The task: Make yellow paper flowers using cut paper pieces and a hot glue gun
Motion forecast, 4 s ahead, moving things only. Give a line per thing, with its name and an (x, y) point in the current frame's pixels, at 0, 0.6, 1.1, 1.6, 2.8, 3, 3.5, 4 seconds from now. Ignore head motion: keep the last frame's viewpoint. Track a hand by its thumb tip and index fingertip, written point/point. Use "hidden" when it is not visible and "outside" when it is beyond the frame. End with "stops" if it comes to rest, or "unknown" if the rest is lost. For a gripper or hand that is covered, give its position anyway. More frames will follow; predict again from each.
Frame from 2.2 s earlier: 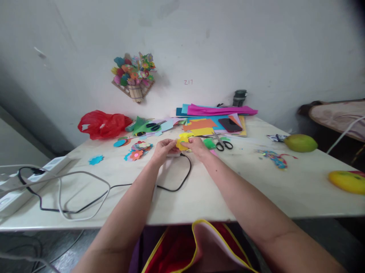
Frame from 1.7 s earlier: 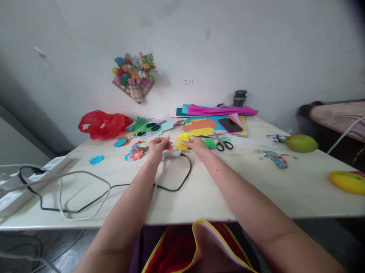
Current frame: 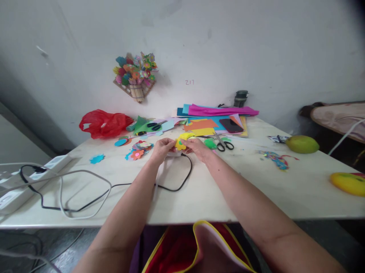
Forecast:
right hand: (180, 141)/(181, 146) (181, 140)/(183, 145) (183, 139)/(185, 142) (185, 137)/(185, 140) (184, 137)/(184, 141) (183, 140)/(184, 142) stops

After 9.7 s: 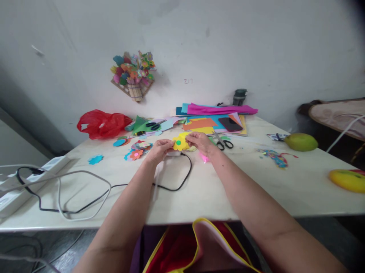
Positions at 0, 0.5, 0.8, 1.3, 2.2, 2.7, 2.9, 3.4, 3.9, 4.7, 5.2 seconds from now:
left hand: (174, 143)/(175, 144) (174, 143)/(175, 144) (175, 143)/(175, 145) (175, 142)/(175, 145) (175, 141)/(176, 145) (178, 142)/(177, 147) (178, 143)/(177, 147) (181, 145)/(180, 148) (181, 144)/(178, 148) (178, 142)/(177, 147) (178, 141)/(176, 146)
right hand: (186, 137)/(188, 140) (183, 142)/(182, 139) (182, 141)/(183, 141) (189, 131)/(190, 137) (182, 136)/(184, 140) (181, 138)/(186, 142) stops

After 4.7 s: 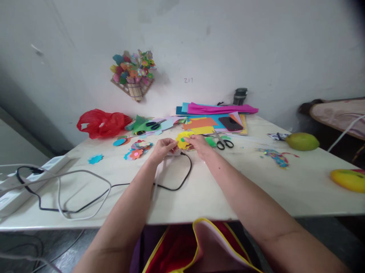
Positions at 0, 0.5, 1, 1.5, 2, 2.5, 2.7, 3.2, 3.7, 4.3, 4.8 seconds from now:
yellow paper flower with green center: (182, 141) (182, 141) (179, 140) (158, 132) (142, 144) stops
left hand: (178, 142)/(177, 146) (178, 141)/(176, 145) (174, 139)/(173, 144) (154, 134)/(154, 139) (138, 143)/(136, 144) (162, 135)/(159, 139) (176, 139)/(174, 141) (180, 147)/(177, 131) stops
right hand: (183, 137)/(184, 140) (182, 139)/(185, 143) (185, 136)/(185, 140) (195, 131)/(196, 137) (193, 133)/(194, 139) (186, 136)/(187, 142) (182, 136)/(179, 143) (177, 146)/(177, 149) (175, 144)/(180, 149) stops

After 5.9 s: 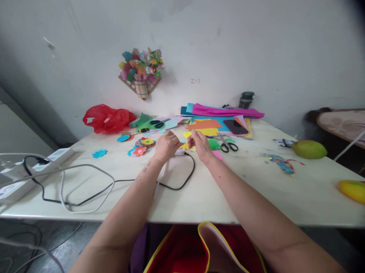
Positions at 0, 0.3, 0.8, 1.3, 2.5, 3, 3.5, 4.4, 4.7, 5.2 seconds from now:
left hand: (185, 143)/(179, 144) (185, 142)/(181, 142) (188, 147)/(179, 140) (186, 147)/(179, 137) (182, 142)/(177, 137) (180, 139)/(179, 141) (180, 138)/(178, 141) (182, 139)/(186, 142) (180, 138)/(184, 140) (179, 138)/(179, 140)
right hand: (194, 129)/(191, 139) (186, 135)/(191, 143) (189, 140)/(192, 146) (184, 146)/(185, 145) (188, 143)/(189, 146) (196, 133)/(197, 137) (194, 139)/(196, 144) (187, 139)/(188, 143) (188, 139)/(190, 142) (187, 138)/(191, 137)

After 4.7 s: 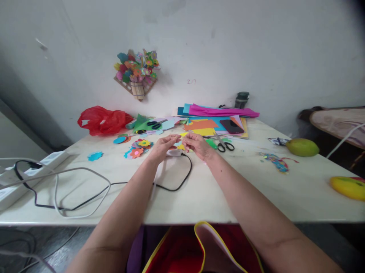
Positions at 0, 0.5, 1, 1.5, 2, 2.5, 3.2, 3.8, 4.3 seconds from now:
small light blue paper piece: (179, 143) (179, 143) (179, 141) (179, 144) (179, 143) (179, 142) (180, 142) (187, 137) (189, 137)
left hand: (177, 139)/(180, 141) (175, 139)/(176, 141) (176, 140)/(176, 143) (177, 139)/(180, 143) (177, 139)/(179, 142) (177, 139)/(180, 141) (179, 140)/(176, 142) (178, 141)/(189, 136) (177, 141)/(190, 134)
right hand: (184, 139)/(186, 143) (183, 139)/(187, 137) (181, 139)/(182, 140) (181, 141)/(183, 143) (180, 140)/(182, 143) (181, 140)/(183, 143) (185, 137)/(183, 139) (189, 135)/(186, 133) (193, 134)/(187, 133)

